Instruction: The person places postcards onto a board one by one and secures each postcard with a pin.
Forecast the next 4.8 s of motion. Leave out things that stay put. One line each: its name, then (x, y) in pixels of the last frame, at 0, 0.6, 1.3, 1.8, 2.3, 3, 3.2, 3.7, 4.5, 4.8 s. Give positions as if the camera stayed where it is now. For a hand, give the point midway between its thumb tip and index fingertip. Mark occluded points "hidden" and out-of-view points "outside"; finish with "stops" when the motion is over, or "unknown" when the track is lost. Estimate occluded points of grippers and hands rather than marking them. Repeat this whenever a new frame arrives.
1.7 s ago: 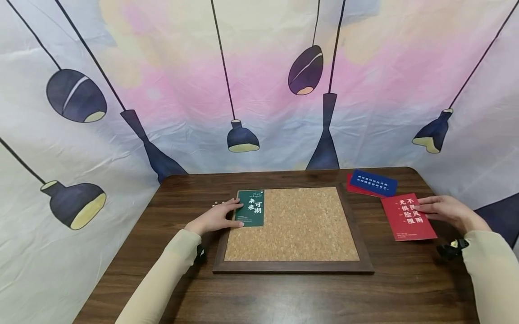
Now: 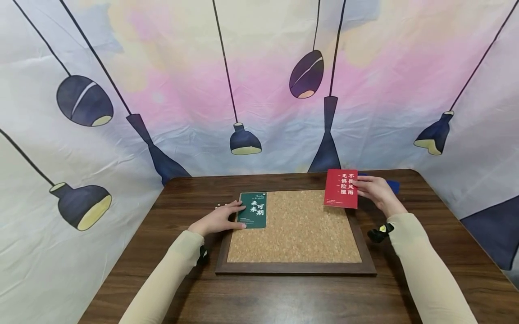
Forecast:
red postcard with large white vertical Chinese text: (341, 189) (323, 193) (312, 200) (303, 203) (295, 205) (291, 208) (289, 207) (286, 208) stops
right hand: (350, 179) (328, 183) (317, 192) (307, 194) (299, 198) (295, 203) stops

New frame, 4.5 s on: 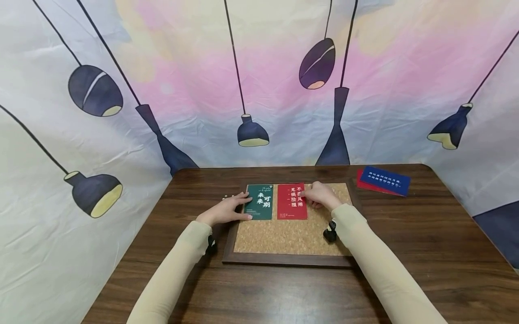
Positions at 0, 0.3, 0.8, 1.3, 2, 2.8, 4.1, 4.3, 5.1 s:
right hand: (299, 198) (298, 198) (298, 198) (298, 199) (298, 200) (286, 210) (281, 222) (286, 224) (288, 225)

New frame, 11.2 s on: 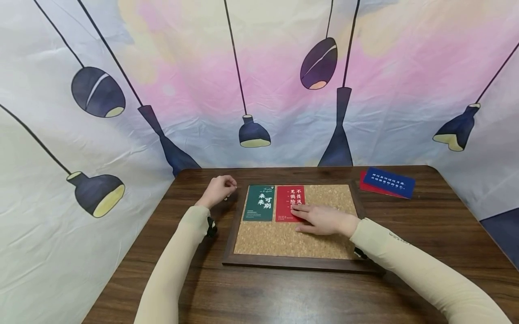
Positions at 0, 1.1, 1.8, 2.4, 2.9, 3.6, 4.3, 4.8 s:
small metal pin: (237, 186) (245, 180) (248, 180) (249, 181) (255, 180) (276, 180) (295, 182) (301, 185)
left hand: (230, 187) (237, 179) (241, 179) (243, 180) (248, 180) (270, 181) (290, 181) (296, 184)

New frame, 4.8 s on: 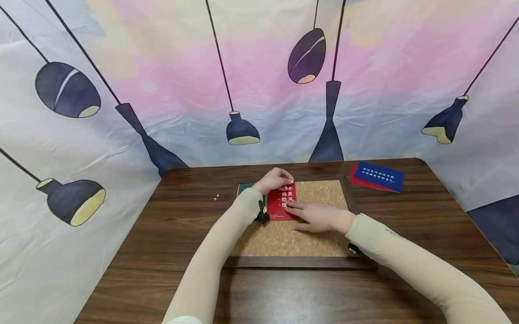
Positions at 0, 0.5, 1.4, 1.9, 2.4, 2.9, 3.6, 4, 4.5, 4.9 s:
right hand: (282, 219) (294, 219) stops

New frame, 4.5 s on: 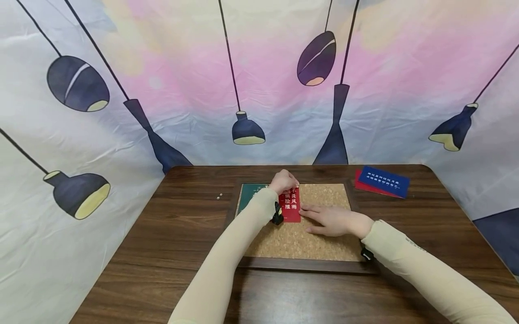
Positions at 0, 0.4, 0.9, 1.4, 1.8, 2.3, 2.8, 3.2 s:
left hand: (292, 185) (292, 185) (292, 187) (292, 188) (289, 193) (281, 212) (269, 221) (266, 227)
right hand: (297, 222) (297, 222) (297, 222) (296, 223) (307, 216) (334, 195) (376, 170) (391, 168)

